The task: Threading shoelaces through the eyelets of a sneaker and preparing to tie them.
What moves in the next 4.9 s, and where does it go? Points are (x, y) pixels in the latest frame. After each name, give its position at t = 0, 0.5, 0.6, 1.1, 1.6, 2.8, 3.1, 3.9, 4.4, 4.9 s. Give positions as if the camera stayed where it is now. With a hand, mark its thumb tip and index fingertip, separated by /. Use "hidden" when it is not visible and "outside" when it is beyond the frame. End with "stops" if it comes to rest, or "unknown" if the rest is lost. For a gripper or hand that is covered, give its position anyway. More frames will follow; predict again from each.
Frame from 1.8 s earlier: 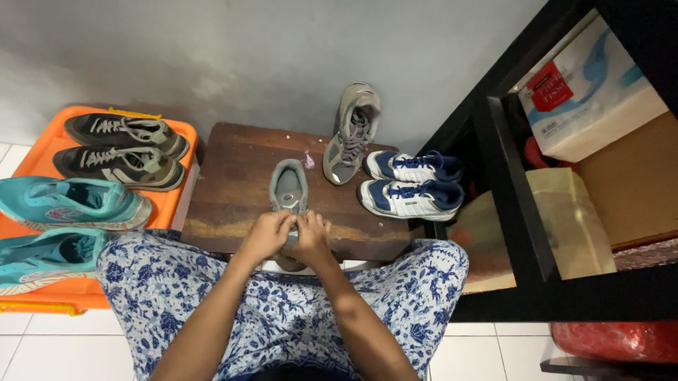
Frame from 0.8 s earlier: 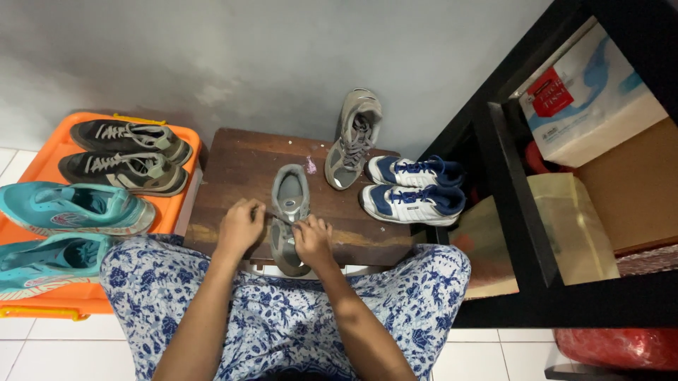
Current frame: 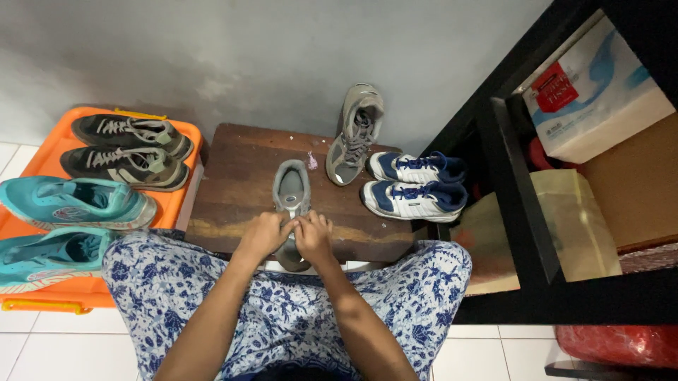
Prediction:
gray shoelace: (289, 224) (287, 220) (287, 223) (280, 219) (271, 221) (288, 213) (287, 208) (269, 204) stops
left hand: (293, 223)/(284, 230) (288, 207)/(285, 219) (288, 209)/(285, 221) (280, 201)/(281, 210) (269, 193)/(270, 205) (286, 197)/(283, 208) (283, 199)/(278, 207) (291, 224)/(286, 229) (296, 215)/(293, 217) (297, 216)/(295, 218)
right hand: (296, 223)/(295, 224) (287, 246)/(294, 227) (291, 240)/(295, 226) (293, 243)/(293, 225) (286, 232)/(294, 226) (287, 224)/(296, 227) (290, 223)/(296, 225) (294, 224)/(300, 233) (290, 229)/(297, 226) (280, 247)/(295, 223)

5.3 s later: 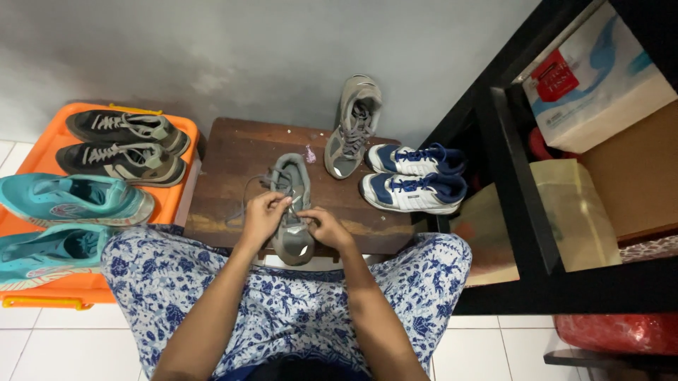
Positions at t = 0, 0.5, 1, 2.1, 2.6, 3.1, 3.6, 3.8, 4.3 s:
gray shoelace: (269, 195) (267, 197) (265, 199) (262, 198) (256, 202) stops
left hand: (290, 200)/(287, 199) (297, 218)/(291, 212) (290, 220)/(289, 221) (260, 211)/(255, 203) (265, 230)/(250, 215) (281, 223)/(275, 223) (281, 229)/(279, 224) (281, 227)/(288, 220) (300, 227)/(296, 223)
right hand: (309, 227)/(297, 214) (310, 226)/(298, 216) (302, 222)/(300, 217) (296, 224)/(299, 220) (296, 220)/(304, 223) (295, 220)/(306, 223) (296, 220)/(302, 220) (298, 217)/(304, 216) (297, 210)/(301, 209)

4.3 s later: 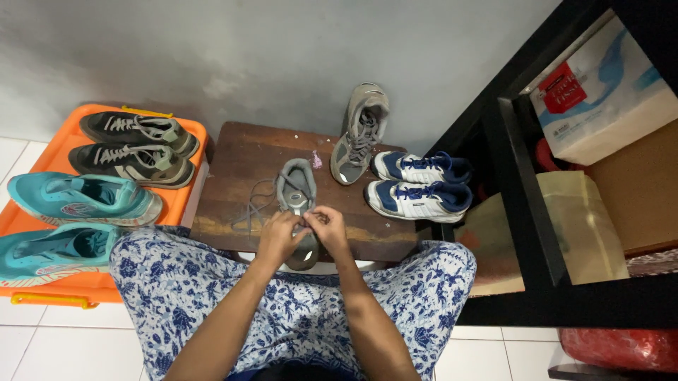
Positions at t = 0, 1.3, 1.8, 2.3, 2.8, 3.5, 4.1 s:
gray shoelace: (267, 206) (268, 208) (279, 215) (286, 209) (292, 207) (318, 214) (296, 216)
left hand: (305, 231)/(302, 227) (288, 235)/(285, 234) (296, 230)/(299, 220) (289, 212)/(290, 209) (284, 209)/(284, 206) (286, 210)/(287, 206) (290, 213)/(289, 208)
right hand: (303, 214)/(307, 213) (306, 222)/(301, 216) (302, 220)/(301, 216) (302, 227)/(299, 218) (302, 230)/(304, 226) (382, 221)/(378, 224) (322, 220)/(326, 195)

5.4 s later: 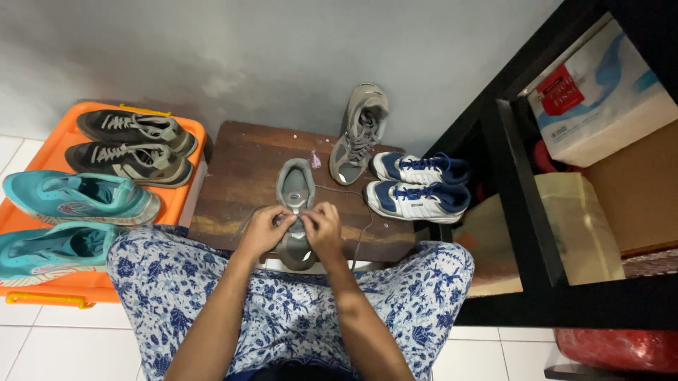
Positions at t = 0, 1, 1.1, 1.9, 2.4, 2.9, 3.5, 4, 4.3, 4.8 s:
gray shoelace: (300, 215) (304, 212) (306, 209) (293, 220) (286, 214) (299, 217) (295, 228) (300, 222) (305, 223) (309, 223)
left hand: (293, 221)/(293, 219) (290, 218)/(288, 223) (286, 214)/(285, 219) (250, 189)/(254, 187) (258, 193)/(260, 185) (280, 212)/(286, 206) (276, 203)/(281, 193) (295, 220)/(296, 216) (297, 225)/(298, 224) (302, 223)/(302, 225)
right hand: (304, 216)/(302, 213) (322, 208)/(322, 209) (333, 208)/(335, 206) (321, 229)/(319, 224) (295, 223)/(293, 215) (315, 220)/(311, 211) (296, 232)/(300, 228) (305, 225)/(313, 224) (312, 223)/(313, 222) (312, 222)/(313, 221)

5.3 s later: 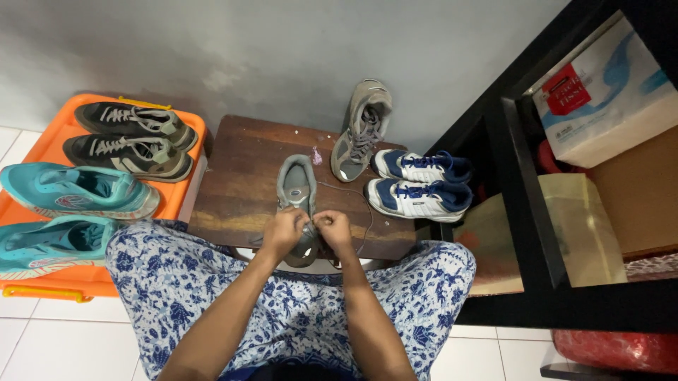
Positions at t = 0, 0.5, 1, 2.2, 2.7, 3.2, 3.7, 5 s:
left hand: (305, 219)/(305, 221) (299, 223)/(303, 221) (299, 224)/(304, 222) (300, 228)/(305, 221) (301, 233)/(305, 222) (300, 248)/(304, 223) (284, 234)/(299, 216) (292, 223)/(293, 220)
right hand: (315, 221)/(314, 218) (346, 207)/(341, 206) (316, 221)/(320, 225) (328, 207)/(328, 219) (319, 222)/(324, 210) (321, 217)/(329, 222) (337, 207)/(343, 208) (340, 212)/(336, 215)

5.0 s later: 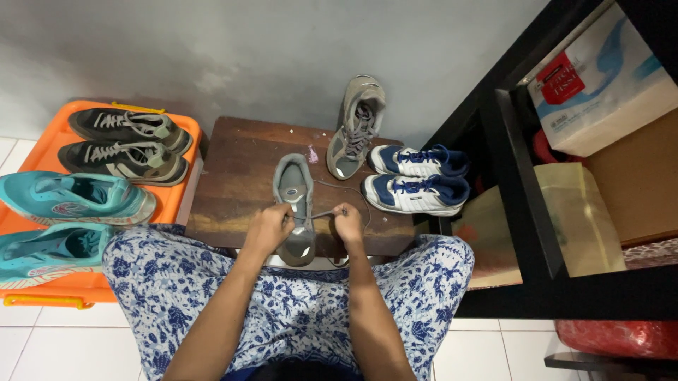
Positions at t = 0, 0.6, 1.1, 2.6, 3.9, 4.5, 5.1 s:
gray shoelace: (312, 216) (317, 215) (315, 218) (304, 217) (299, 211) stops
left hand: (288, 222)/(289, 219) (287, 221)/(292, 220) (295, 224)/(298, 220) (300, 222)/(299, 217) (288, 213)/(293, 206) (293, 215)/(298, 210) (285, 206)/(293, 206)
right hand: (337, 209)/(334, 213) (346, 205)/(341, 208) (339, 212)/(340, 214) (305, 220)/(305, 211) (302, 219)/(303, 210) (301, 216)/(300, 211) (314, 222)/(314, 220)

